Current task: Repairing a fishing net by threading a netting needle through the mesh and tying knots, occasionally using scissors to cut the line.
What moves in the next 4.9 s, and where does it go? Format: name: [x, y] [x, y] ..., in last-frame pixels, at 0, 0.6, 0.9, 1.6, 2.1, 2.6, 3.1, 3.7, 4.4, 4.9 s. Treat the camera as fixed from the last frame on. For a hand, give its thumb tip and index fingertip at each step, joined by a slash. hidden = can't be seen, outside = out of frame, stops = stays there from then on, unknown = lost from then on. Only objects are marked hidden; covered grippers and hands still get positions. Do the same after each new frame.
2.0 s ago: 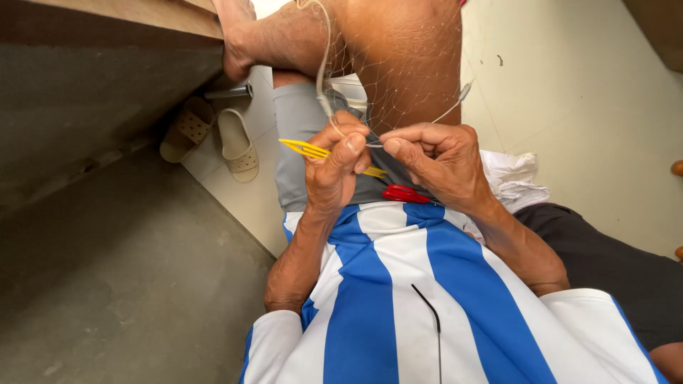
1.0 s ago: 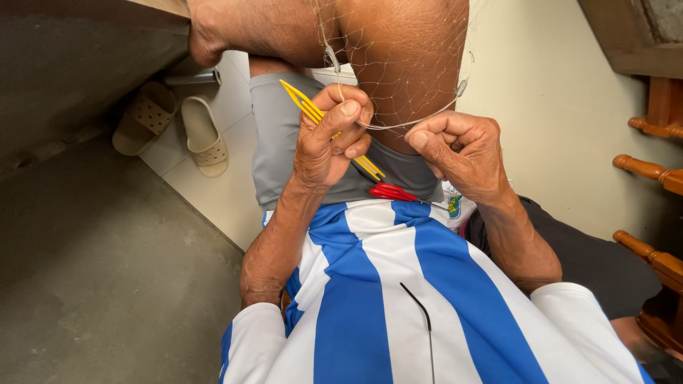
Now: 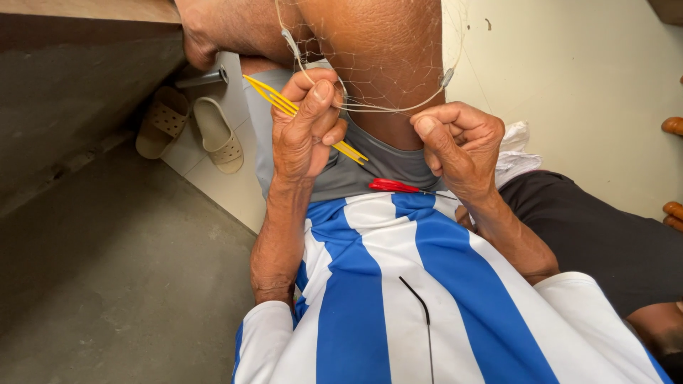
yellow netting needle: [306, 119] [362, 201] [363, 192] [347, 222] [358, 195] [335, 201] [334, 203] [336, 202] [301, 109] [320, 180]
red-handled scissors: [406, 188] [406, 188] [411, 194] [410, 172] [417, 169] [393, 170] [390, 167] [388, 170] [275, 60] [338, 137]
clear fishing net with weighted cord: [371, 64] [382, 65] [387, 65] [379, 54] [380, 58] [371, 61] [379, 61] [376, 63] [366, 54] [371, 67]
left hand: [320, 91]/[329, 76] [394, 183]/[405, 178] [385, 196]/[391, 193] [393, 182]/[371, 161] [401, 176]/[399, 147] [378, 191]/[380, 155] [371, 194]/[377, 156] [372, 193]/[386, 163] [294, 101]/[309, 55] [377, 164]/[362, 128]
right hand: [426, 125]/[420, 123] [424, 124]/[418, 124] [427, 121]/[420, 122] [439, 116]/[427, 122] [449, 120]/[435, 123] [443, 125]/[428, 133] [440, 132]/[426, 137] [438, 134]/[424, 142] [448, 96]/[444, 89] [444, 99]/[451, 90]

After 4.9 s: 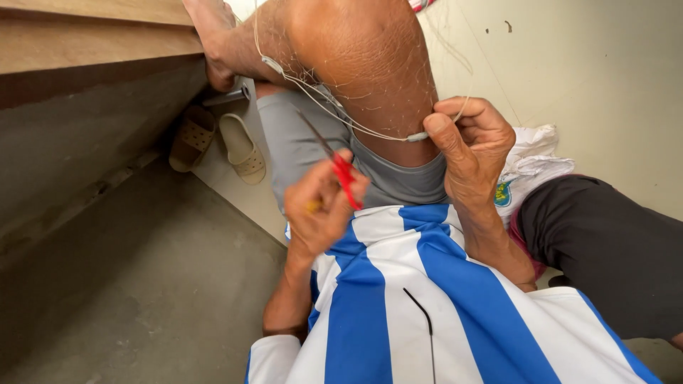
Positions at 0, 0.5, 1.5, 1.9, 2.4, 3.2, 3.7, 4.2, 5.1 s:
yellow netting needle: [314, 205] [318, 208] [322, 188] [321, 185] [321, 184] [320, 190] [330, 217] [328, 199] [332, 193]
red-handled scissors: [334, 160] [326, 171] [328, 145] [327, 140] [329, 138] [332, 146] [375, 193] [390, 185] [392, 172]
clear fishing net with weighted cord: [357, 94] [358, 109] [353, 106] [354, 106] [351, 107] [358, 106] [363, 102] stops
left hand: [367, 187]/[352, 153] [366, 172]/[331, 141] [370, 160]/[342, 126] [369, 159]/[343, 123] [370, 159]/[343, 122] [369, 169]/[346, 131] [359, 216]/[369, 186] [367, 210]/[381, 174] [362, 190]/[384, 159]
right hand: [430, 119]/[439, 109] [402, 147]/[418, 142] [404, 157]/[414, 156] [390, 147]/[401, 136] [396, 144]/[394, 139] [421, 148]/[425, 144] [430, 161]/[428, 157] stops

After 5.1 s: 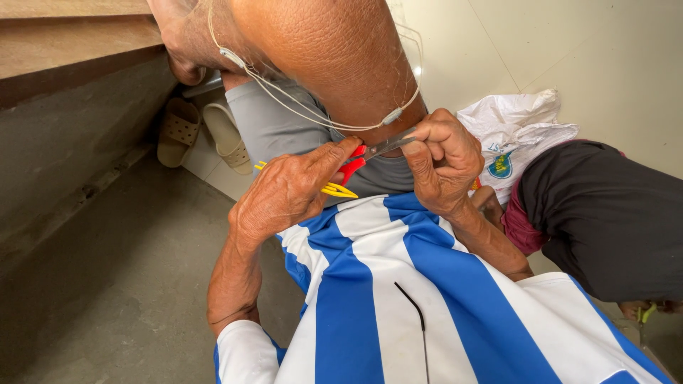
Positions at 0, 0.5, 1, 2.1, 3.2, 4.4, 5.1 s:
yellow netting needle: [307, 181] [321, 199] [314, 207] [334, 197] [296, 181] [289, 154] [265, 176]
red-handled scissors: [368, 154] [373, 179] [370, 177] [390, 196] [386, 191] stops
clear fishing net with weighted cord: [331, 83] [332, 81] [329, 78] [328, 88] [338, 99] [313, 83] [289, 105]
left hand: [339, 175]/[359, 140] [353, 194]/[366, 168] [363, 221]/[367, 181] [359, 204]/[367, 191] [331, 157]/[333, 157] [277, 116]/[281, 114] [267, 150]/[264, 152]
right hand: [410, 138]/[408, 138] [436, 107]/[453, 88] [388, 120]/[397, 113] [423, 100]/[432, 103] [438, 102]/[445, 100] [396, 107]/[394, 93] [339, 133]/[341, 136]

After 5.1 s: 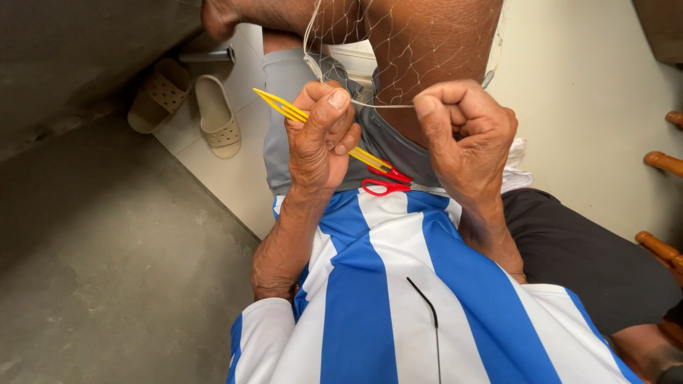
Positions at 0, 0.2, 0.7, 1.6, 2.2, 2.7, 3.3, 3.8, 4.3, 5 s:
yellow netting needle: [323, 129] [317, 128] [323, 112] [304, 170] [348, 207] [331, 196] [346, 116] [355, 98] [396, 87] [460, 198]
clear fishing net with weighted cord: [393, 58] [387, 56] [396, 49] [423, 50] stops
left hand: [337, 103]/[330, 105] [331, 100]/[325, 101] [335, 71]/[339, 72] [210, 146]/[294, 112] [410, 181]/[419, 172] [394, 166]/[398, 161] [394, 90]/[388, 81] [411, 83]/[400, 80] [440, 99]/[468, 88] [472, 258]/[485, 263]
right hand: [421, 104]/[421, 108] [421, 103]/[423, 107] [417, 99]/[420, 101] [384, 201]/[386, 216] [452, 175]/[446, 165] [459, 164]/[461, 155] [439, 156]/[435, 157] [433, 156]/[430, 157] [443, 153]/[433, 159] [413, 145]/[407, 162]

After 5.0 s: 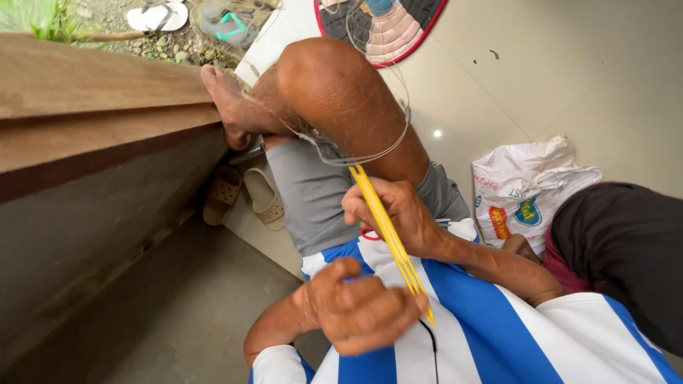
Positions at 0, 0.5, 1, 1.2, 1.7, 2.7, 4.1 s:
yellow netting needle: [392, 241] [307, 279] [311, 259] [264, 253] [224, 289] [389, 221] [338, 217]
left hand: [419, 292]/[426, 295] [321, 272]/[329, 277] [296, 261]/[277, 253] [231, 259]/[218, 257] [230, 311]/[199, 327] [400, 206]/[387, 200] [400, 228]/[379, 178]
right hand: [350, 206]/[355, 219] [361, 190]/[354, 199] [352, 285]/[335, 211] [352, 265]/[345, 271] [360, 254]/[336, 234] [454, 258]/[499, 255] [384, 210]/[386, 201]

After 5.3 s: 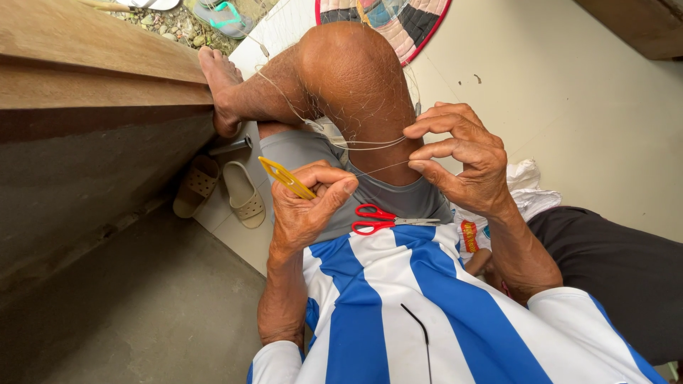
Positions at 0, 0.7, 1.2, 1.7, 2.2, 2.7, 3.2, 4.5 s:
yellow netting needle: [292, 182] [307, 177] [309, 189] [308, 182] [316, 177] [334, 144] [308, 186] [299, 230]
left hand: [355, 183]/[353, 178] [314, 170]/[310, 163] [316, 183]/[304, 185] [315, 175]/[303, 182] [326, 171]/[310, 179] [327, 148]/[320, 147] [303, 193]/[296, 189] [298, 240]/[306, 231]
right hand: [410, 159]/[412, 159] [372, 171]/[372, 175] [371, 174]/[371, 177] [370, 175]/[370, 175] [371, 176]/[370, 175] [372, 180]/[372, 179] [378, 166]/[378, 169] [393, 140]/[394, 144]

